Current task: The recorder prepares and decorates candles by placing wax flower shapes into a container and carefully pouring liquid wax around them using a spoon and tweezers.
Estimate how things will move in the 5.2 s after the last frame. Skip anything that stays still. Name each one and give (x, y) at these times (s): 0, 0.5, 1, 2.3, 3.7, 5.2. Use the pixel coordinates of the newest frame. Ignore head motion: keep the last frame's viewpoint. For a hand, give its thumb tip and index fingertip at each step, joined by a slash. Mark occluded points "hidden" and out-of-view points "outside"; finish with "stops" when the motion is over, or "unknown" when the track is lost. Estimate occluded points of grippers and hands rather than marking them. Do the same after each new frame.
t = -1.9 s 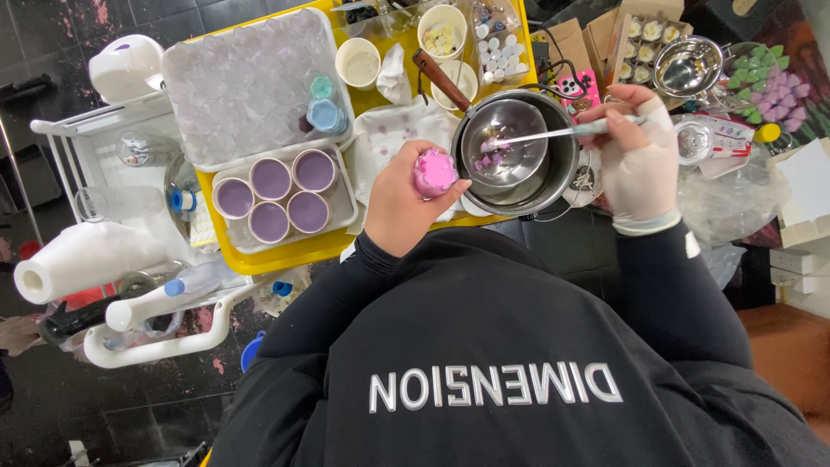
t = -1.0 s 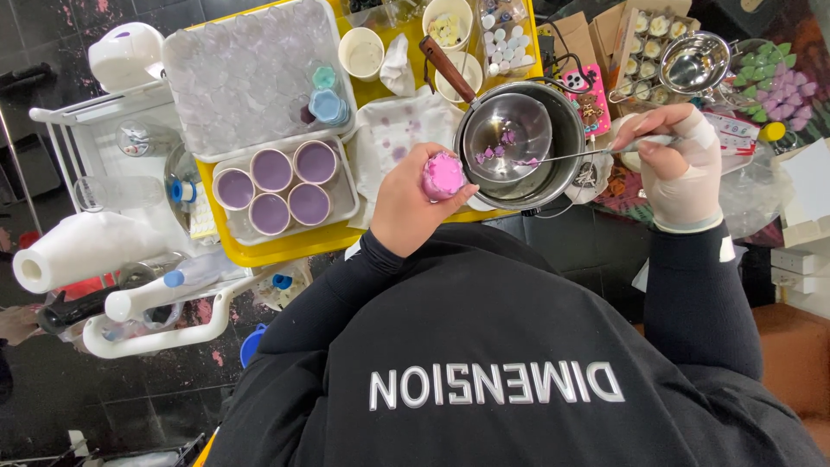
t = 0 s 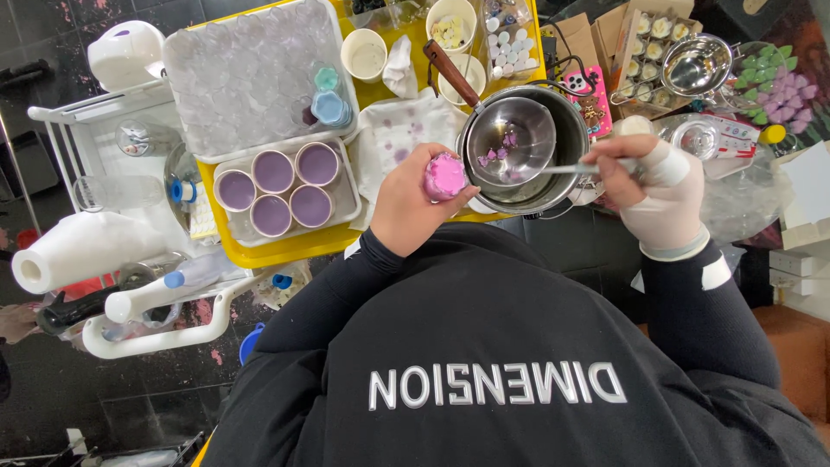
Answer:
small clear plastic mold cup: (445, 178) (446, 179) (447, 180) (450, 183) (451, 178) (497, 191)
thin metal spatula with pale handle: (577, 169) (593, 147) (587, 140) (598, 130) (598, 122) (575, 168)
left hand: (476, 192)/(450, 156) (476, 193)/(450, 157) (478, 196)/(452, 160) (479, 197)/(455, 162) (478, 190)/(458, 152) (519, 201)/(512, 167)
right hand: (603, 159)/(599, 150) (651, 120)/(648, 111) (634, 126)/(637, 103) (658, 125)/(662, 115) (655, 123)/(655, 121) (697, 161)/(632, 165)

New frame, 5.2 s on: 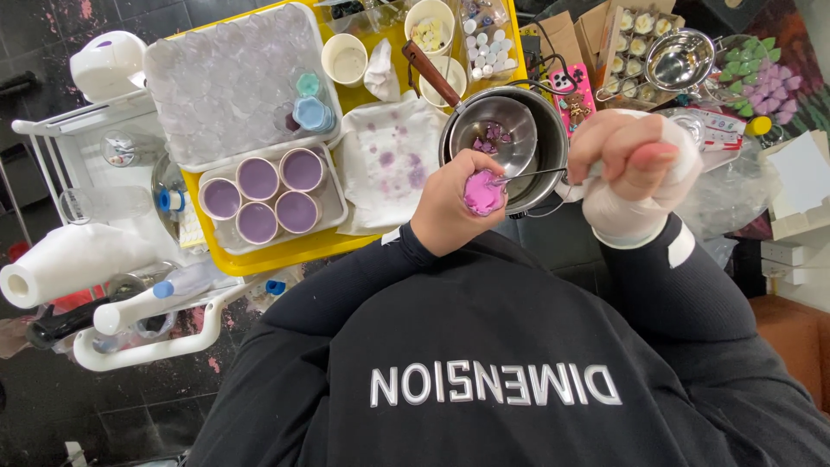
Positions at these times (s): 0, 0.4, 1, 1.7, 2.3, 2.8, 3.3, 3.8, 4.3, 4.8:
small clear plastic mold cup: (484, 193) (487, 197) (483, 143) (475, 131) (484, 162) (483, 170) (484, 170) (483, 152) hidden hidden
thin metal spatula with pale handle: (555, 170) (548, 163) (555, 109) (589, 127) (545, 207) (521, 187) (529, 165) (550, 135) (555, 147) (561, 154)
left hand: (505, 202)/(497, 169) (510, 206)/(502, 173) (475, 147)/(479, 113) (479, 150)/(481, 102) (490, 179)/(502, 145) (490, 187)/(501, 156) (489, 184)/(499, 157) (487, 156)/(495, 129) (490, 139)/(490, 127) (489, 131)/(488, 123)
right hand: (671, 161)/(611, 165) (651, 132)/(599, 156) (668, 54)/(614, 78) (711, 158)/(664, 134) (628, 265)/(587, 218) (559, 250)/(558, 218) (608, 156)/(572, 168) (662, 131)/(608, 138) (651, 176)/(609, 160) (655, 184)/(615, 169)

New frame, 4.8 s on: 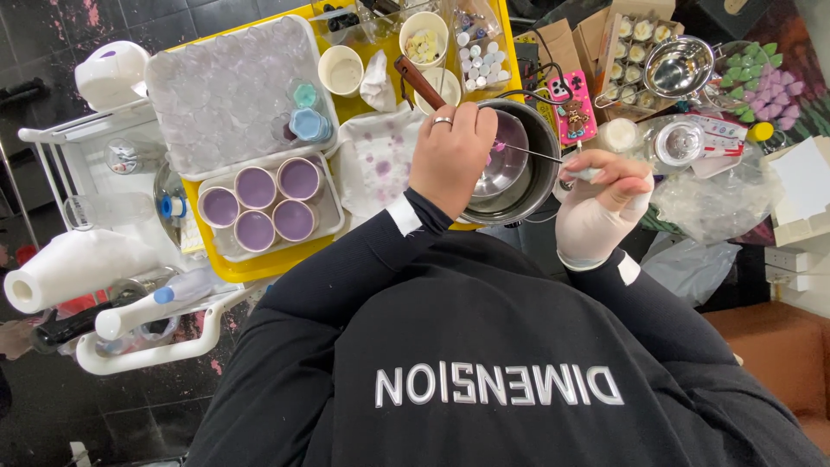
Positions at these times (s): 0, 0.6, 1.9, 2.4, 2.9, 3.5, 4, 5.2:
small clear plastic mold cup: hidden (484, 161) (447, 140) (457, 159) (461, 161) (468, 145) (465, 150) (466, 155)
thin metal spatula with pale handle: (554, 160) (536, 183) (570, 158) (529, 193) (529, 185) (534, 160) (529, 180) (532, 141)
left hand: (483, 137)/(482, 128) (482, 142)/(486, 128) (468, 168)/(457, 115) (472, 176)/(470, 137) (473, 177)/(471, 138) (477, 157)/(476, 121) (473, 160)/(470, 125) (460, 145)/(461, 132)
right hand: (646, 189)/(607, 174) (586, 250)/(567, 220) (690, 233)/(635, 191) (607, 296)/(572, 238) (618, 265)/(578, 224) (623, 226)/(585, 193) (562, 252)/(566, 221) (632, 108)/(589, 124)

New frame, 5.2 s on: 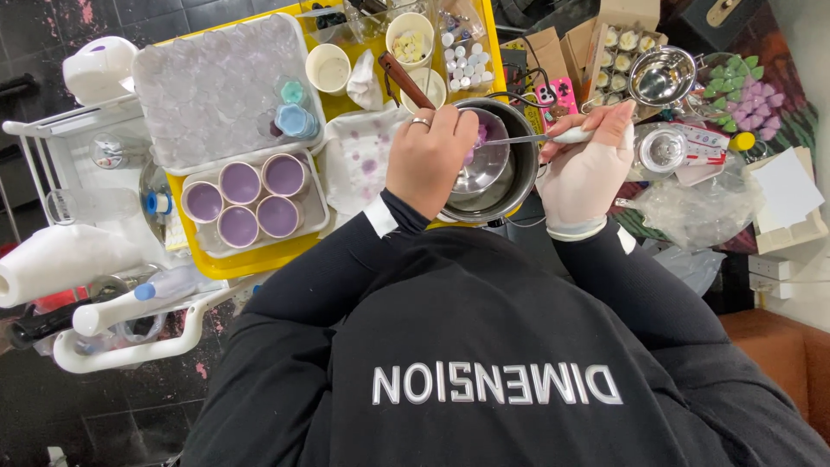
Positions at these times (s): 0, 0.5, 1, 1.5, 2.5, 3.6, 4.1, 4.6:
small clear plastic mold cup: (469, 150) (467, 149) (465, 147) (463, 146) (461, 149) (442, 165) (436, 169) (424, 169)
thin metal spatula with pale handle: (536, 139) (541, 146) (545, 151) (526, 178) (546, 161) (525, 199) (478, 210) (462, 217)
left hand: (464, 140)/(466, 127) (470, 137)/(467, 135) (463, 138)/(466, 134) (458, 137)/(467, 123) (454, 136)/(463, 117) (469, 196)/(456, 145) (464, 188)/(448, 157) (447, 181)/(426, 148)
right hand: (636, 108)/(592, 123) (638, 119)/(596, 132) (647, 126)/(604, 140) (577, 257)/(558, 218) (643, 197)/(603, 179) (631, 294)/(580, 238) (518, 326)/(510, 262) (485, 333)/(485, 270)

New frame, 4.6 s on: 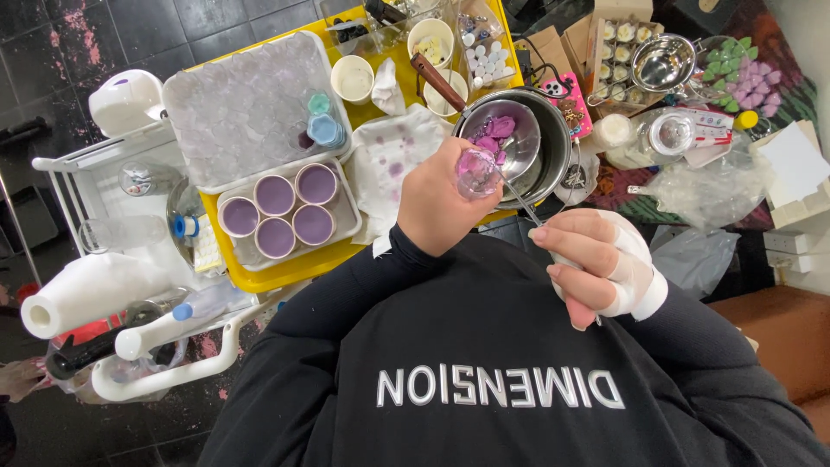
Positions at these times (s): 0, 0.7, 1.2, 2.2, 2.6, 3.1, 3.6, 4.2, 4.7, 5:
small clear plastic mold cup: (476, 173) (479, 186) (474, 185) (481, 194) (484, 195) (489, 204) (488, 197) (489, 198) (484, 194) (480, 195)
thin metal spatula with pale handle: (532, 215) (532, 211) (555, 223) (550, 228) (561, 223) (548, 227) (560, 231) (549, 232) (538, 221) (543, 221)
left hand: (500, 183)/(477, 152) (498, 193)/(489, 164) (503, 198)/(490, 169) (508, 219)/(505, 189) (508, 222)/(505, 191) (510, 227)/(510, 198) (512, 220)/(509, 190) (508, 219)/(509, 187) (500, 203)/(496, 175) (497, 199)/(491, 175)
right hand: (571, 327)/(560, 265) (595, 286)/(575, 246) (648, 335)/(604, 271) (638, 334)/(593, 269) (653, 329)/(610, 267) (637, 315)/(597, 263) (653, 345)/(607, 276) (638, 329)/(594, 272) (592, 312)/(577, 257) (608, 326)/(583, 266)

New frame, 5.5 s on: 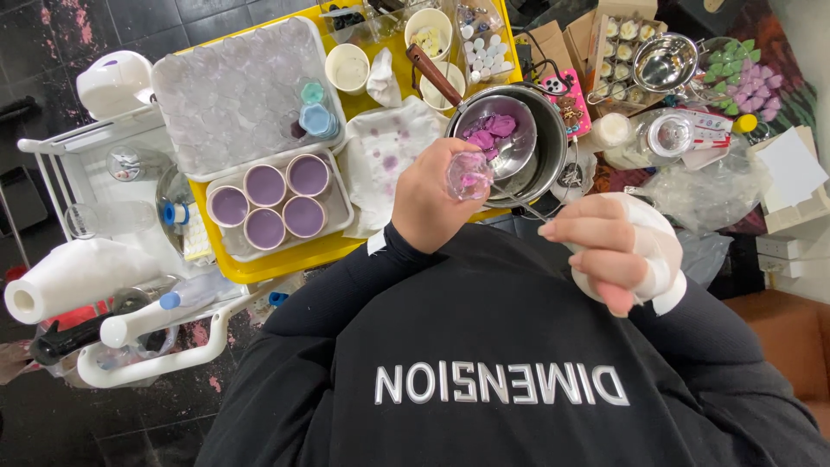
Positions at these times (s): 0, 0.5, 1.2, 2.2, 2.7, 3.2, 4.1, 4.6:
small clear plastic mold cup: (468, 175) (472, 175) (455, 172) (405, 197) (406, 198) (396, 187) stops
thin metal spatula with pale handle: (534, 214) (528, 218) (577, 169) (532, 148) (539, 120) (521, 134) hidden hidden
left hand: (486, 185)/(473, 150) (489, 187)/(474, 149) (475, 182)/(457, 150) (432, 195)/(408, 169) (433, 196)/(408, 171) (413, 195)/(392, 166) (408, 81)/(443, 52) (409, 103)/(433, 85)
right hand: (610, 310)/(583, 257) (553, 332)/(552, 270) (715, 194)/(662, 174) (556, 142)/(551, 159) (588, 101)/(569, 114) (558, 124)/(544, 139) (507, 212)/(505, 205) (525, 175)/(523, 168)

